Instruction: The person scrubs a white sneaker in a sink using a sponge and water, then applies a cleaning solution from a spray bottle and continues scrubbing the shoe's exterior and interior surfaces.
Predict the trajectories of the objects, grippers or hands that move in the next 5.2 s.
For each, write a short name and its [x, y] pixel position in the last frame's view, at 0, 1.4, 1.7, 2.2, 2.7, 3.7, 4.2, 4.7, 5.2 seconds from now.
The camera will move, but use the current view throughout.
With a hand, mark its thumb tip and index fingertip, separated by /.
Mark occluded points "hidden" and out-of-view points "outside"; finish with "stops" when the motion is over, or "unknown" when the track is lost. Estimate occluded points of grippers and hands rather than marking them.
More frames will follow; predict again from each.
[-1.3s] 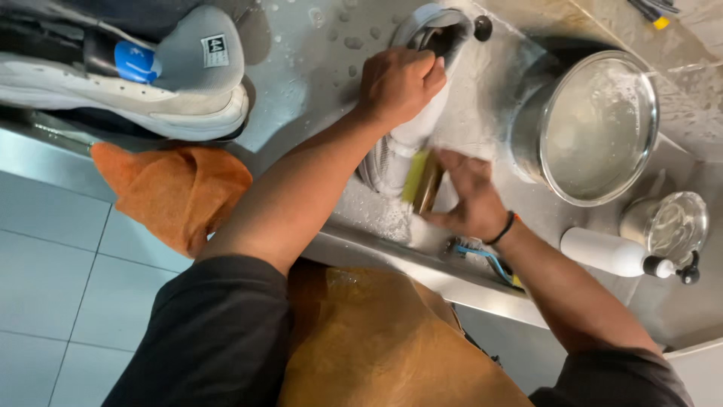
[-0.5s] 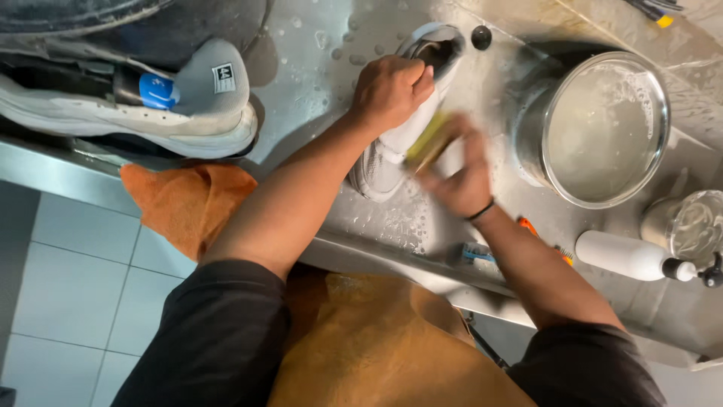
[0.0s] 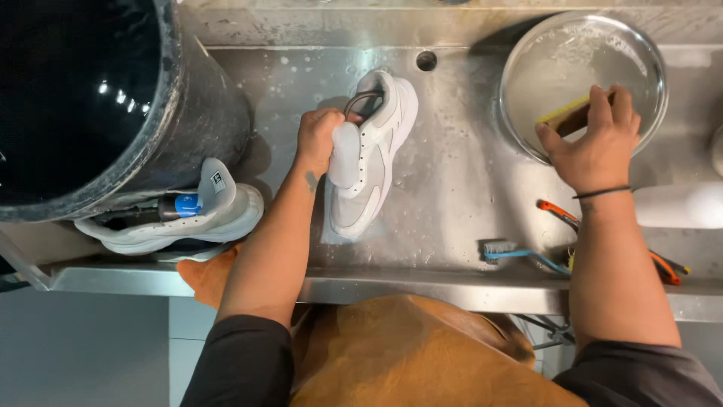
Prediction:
white sneaker: [371, 156] [401, 169] [399, 165] [397, 169] [400, 167] [404, 163] [387, 156] [394, 138] [396, 139]
wooden scrub brush with yellow bristles: [567, 116] [481, 133] [409, 174] [434, 135] [433, 149] [567, 86] [392, 193] [404, 158] [422, 139]
left hand: [341, 125]/[357, 131] [400, 200]/[390, 157] [401, 234]/[398, 155] [396, 236]/[400, 153] [393, 236]/[396, 153] [400, 184]/[404, 139] [386, 166]/[388, 143] [390, 152]/[386, 155] [390, 152]/[385, 159]
right hand: [541, 138]/[591, 100] [467, 179]/[504, 110] [407, 216]/[416, 157] [421, 170]/[453, 108] [425, 182]/[445, 127] [536, 116]/[613, 48] [391, 231]/[386, 170] [398, 193]/[417, 140] [411, 174]/[439, 122]

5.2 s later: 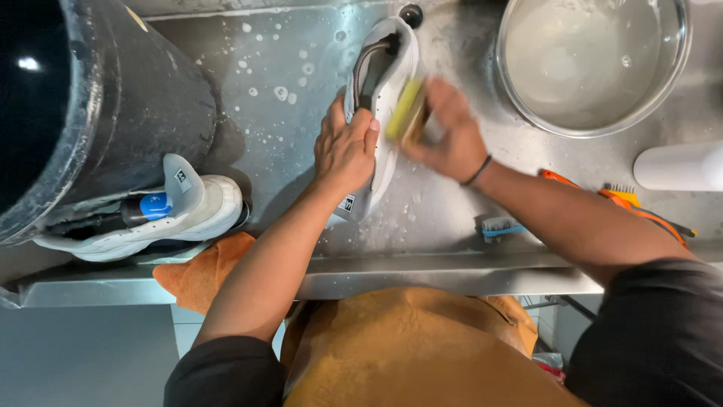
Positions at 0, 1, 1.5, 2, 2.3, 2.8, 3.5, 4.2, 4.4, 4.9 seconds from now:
white sneaker: [380, 113] [375, 119] [376, 130] [376, 137] [388, 134] [357, 153] [338, 151] [339, 156] [346, 150] [382, 140]
wooden scrub brush with yellow bristles: [409, 111] [555, 27] [423, 90] [388, 183] [601, 35] [433, 78] [382, 98] [362, 134] [415, 100] [596, 47]
left hand: [375, 129]/[370, 136] [365, 130]/[360, 141] [370, 139]/[364, 143] [370, 148]/[364, 152] [379, 148]/[385, 130] [367, 154]/[358, 133] [349, 168]/[354, 127] [356, 172]/[370, 121] [349, 174]/[358, 124] [348, 161]/[347, 102]
right hand: [399, 151]/[428, 89] [518, 66]/outside [405, 125]/[444, 61] [392, 225]/[382, 165] [563, 74]/outside [412, 120]/[471, 46] [373, 129]/[402, 77] [349, 167]/[375, 105] [404, 121]/[426, 78] [563, 74]/[619, 20]

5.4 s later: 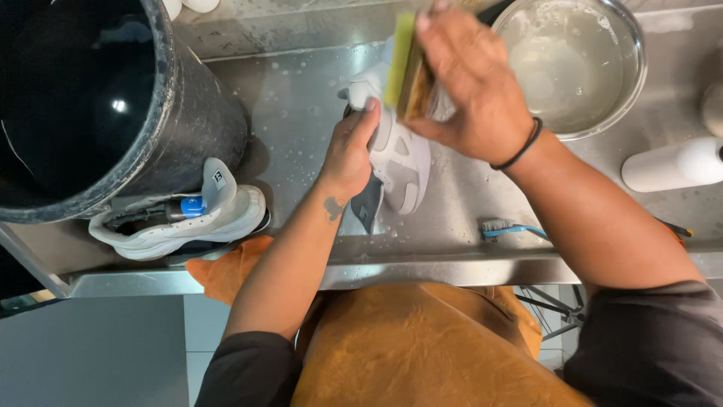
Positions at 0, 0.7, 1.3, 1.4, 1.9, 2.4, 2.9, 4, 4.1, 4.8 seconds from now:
white sneaker: [390, 145] [371, 93] [357, 105] [358, 107] [347, 108] [354, 115] [347, 109] [347, 111] [348, 111] [342, 111]
wooden scrub brush with yellow bristles: [408, 68] [393, 104] [470, 98] [504, 95] [454, 162] [552, 42] [381, 99] [544, 44] [539, 60] [412, 106]
left hand: [376, 108]/[356, 143] [365, 102]/[397, 105] [330, 117]/[343, 96] [327, 115]/[339, 95] [318, 105]/[325, 91] [328, 109]/[327, 100] [354, 131]/[355, 107] [328, 122]/[335, 114] [328, 122]/[337, 114] [338, 125]/[372, 156]
right hand: [399, 119]/[425, 29] [381, 148]/[392, 80] [459, 146]/[494, 68] [481, 139]/[541, 57] [461, 178]/[439, 145] [542, 72]/[564, 8] [386, 121]/[396, 77] [539, 59]/[557, 34] [525, 66]/[546, 44] [409, 128]/[415, 111]

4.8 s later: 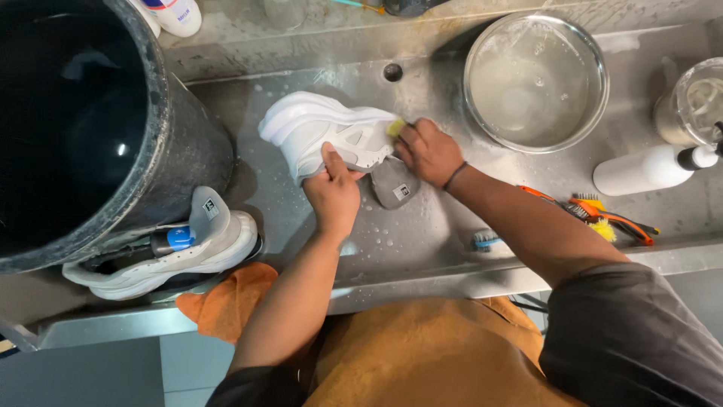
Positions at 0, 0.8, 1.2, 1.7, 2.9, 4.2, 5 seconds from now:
white sneaker: [333, 138] [332, 151] [315, 148] [314, 139] [341, 123] [317, 128] [360, 119]
wooden scrub brush with yellow bristles: [398, 130] [508, 95] [413, 144] [420, 115] [413, 137] [479, 115] [514, 98]
left hand: [331, 152]/[364, 180] [339, 148]/[340, 131] [319, 139]/[311, 120] [307, 122]/[314, 129] [329, 129]/[349, 152] [288, 129]/[271, 131] [360, 119]/[357, 97]
right hand: [395, 151]/[401, 134] [501, 96]/[526, 69] [415, 156]/[416, 132] [421, 132]/[427, 105] [416, 156]/[415, 129] [471, 135]/[485, 107] [503, 114]/[516, 91]

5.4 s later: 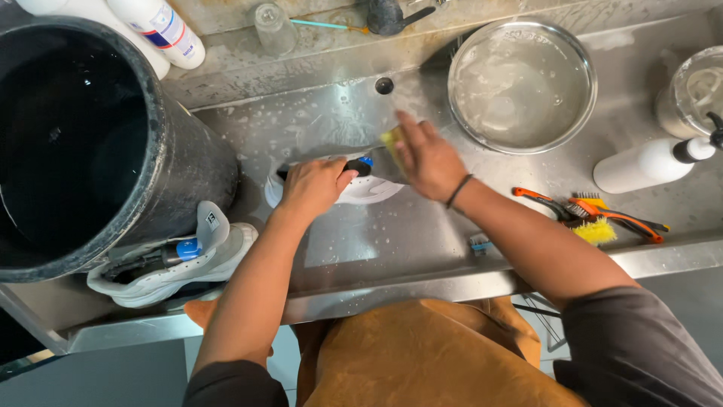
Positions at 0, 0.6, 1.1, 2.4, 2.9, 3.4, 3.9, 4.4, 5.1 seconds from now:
white sneaker: [339, 181] [337, 191] [341, 187] [337, 187] [340, 190] [348, 194] [346, 191] [347, 188] [352, 181]
wooden scrub brush with yellow bristles: [394, 145] [398, 149] [456, 173] [369, 162] [469, 89] [414, 126] [387, 190] [396, 156] [384, 209]
left hand: [354, 180]/[346, 166] [351, 196]/[341, 180] [419, 205]/[424, 157] [349, 204]/[328, 209] [354, 195]/[340, 189] [360, 196]/[353, 202] [364, 194]/[350, 178] [364, 188]/[347, 174] [359, 182]/[336, 175]
right hand: [400, 151]/[397, 119] [403, 152]/[403, 130] [451, 169]/[453, 148] [379, 169]/[375, 147] [480, 105]/[481, 71] [420, 118]/[427, 102] [388, 193]/[397, 179] [395, 151]/[414, 139] [384, 215]/[391, 199]

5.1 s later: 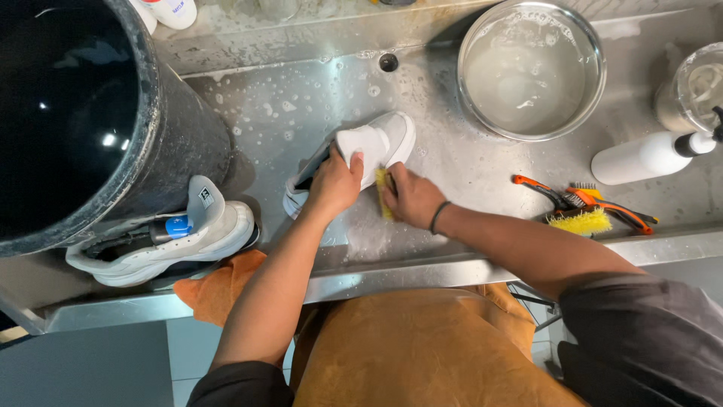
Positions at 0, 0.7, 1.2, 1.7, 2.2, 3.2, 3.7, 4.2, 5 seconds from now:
white sneaker: [352, 162] [359, 149] [375, 146] [389, 107] [374, 64] [394, 86] [421, 84] [429, 83] [414, 98]
wooden scrub brush with yellow bristles: [386, 191] [462, 190] stops
left hand: [361, 163]/[336, 155] [417, 156]/[397, 105] [404, 115]/[379, 95] [418, 101]/[390, 29] [389, 33]/[310, 36] [404, 29]/outside [458, 39]/outside [458, 48]/outside [418, 158]/[396, 65]
right hand: [385, 198]/[393, 182] [505, 72]/[502, 75] [479, 67]/[472, 69] [491, 46]/[476, 59] [497, 49]/[484, 56] [520, 54]/[513, 67] [527, 63]/[518, 70] [509, 57]/[505, 72] [416, 143]/[433, 106]

